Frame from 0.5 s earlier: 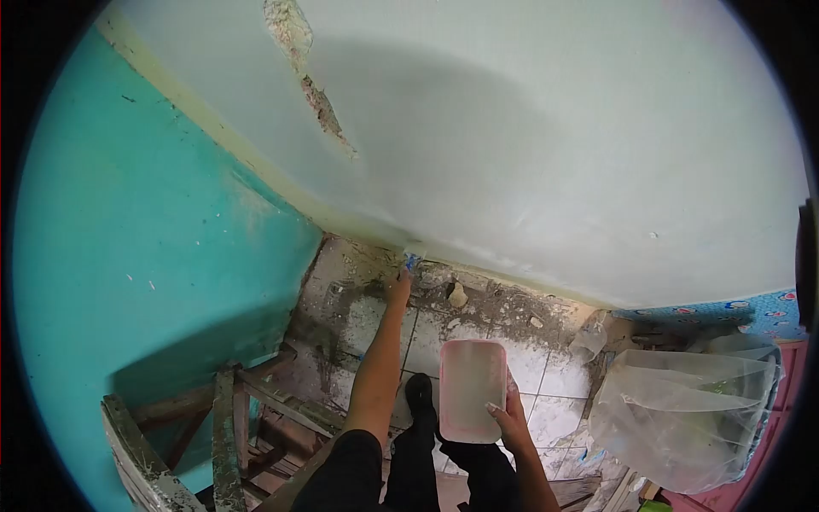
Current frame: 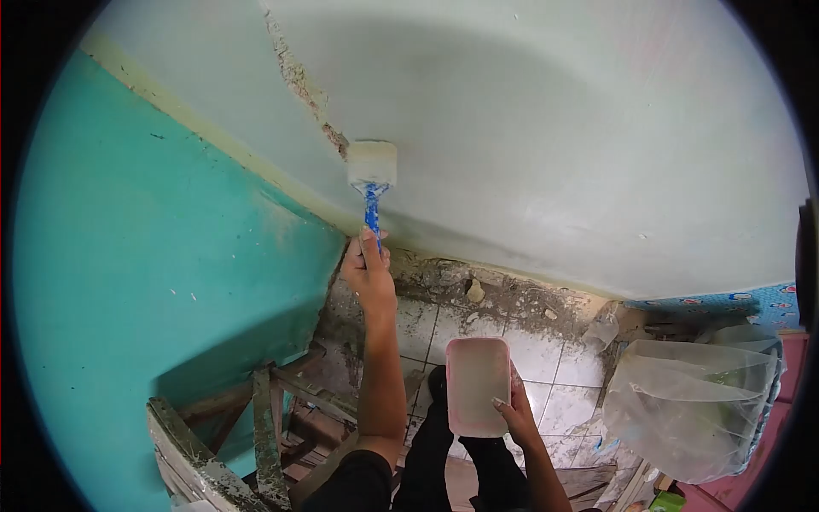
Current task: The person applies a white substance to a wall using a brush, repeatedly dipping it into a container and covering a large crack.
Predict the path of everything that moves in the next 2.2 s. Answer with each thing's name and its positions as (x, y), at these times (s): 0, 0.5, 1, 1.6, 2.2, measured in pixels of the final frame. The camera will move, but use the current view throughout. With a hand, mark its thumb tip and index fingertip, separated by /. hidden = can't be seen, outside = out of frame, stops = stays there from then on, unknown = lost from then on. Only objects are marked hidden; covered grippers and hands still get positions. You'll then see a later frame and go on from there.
wide paintbrush with blue handle: (371, 189) (446, 269) (471, 215) (451, 269) (396, 203)
pink rectangular plastic container: (479, 387) (503, 379) (515, 377) (505, 377) (481, 370)
left hand: (367, 231)/(386, 238) (441, 278)/(444, 290) (461, 254)/(474, 263) (447, 278)/(448, 288) (390, 236)/(403, 243)
right hand: (491, 403)/(508, 364) (513, 396)/(529, 363) (526, 395)/(540, 361) (515, 393)/(530, 362) (493, 385)/(506, 353)

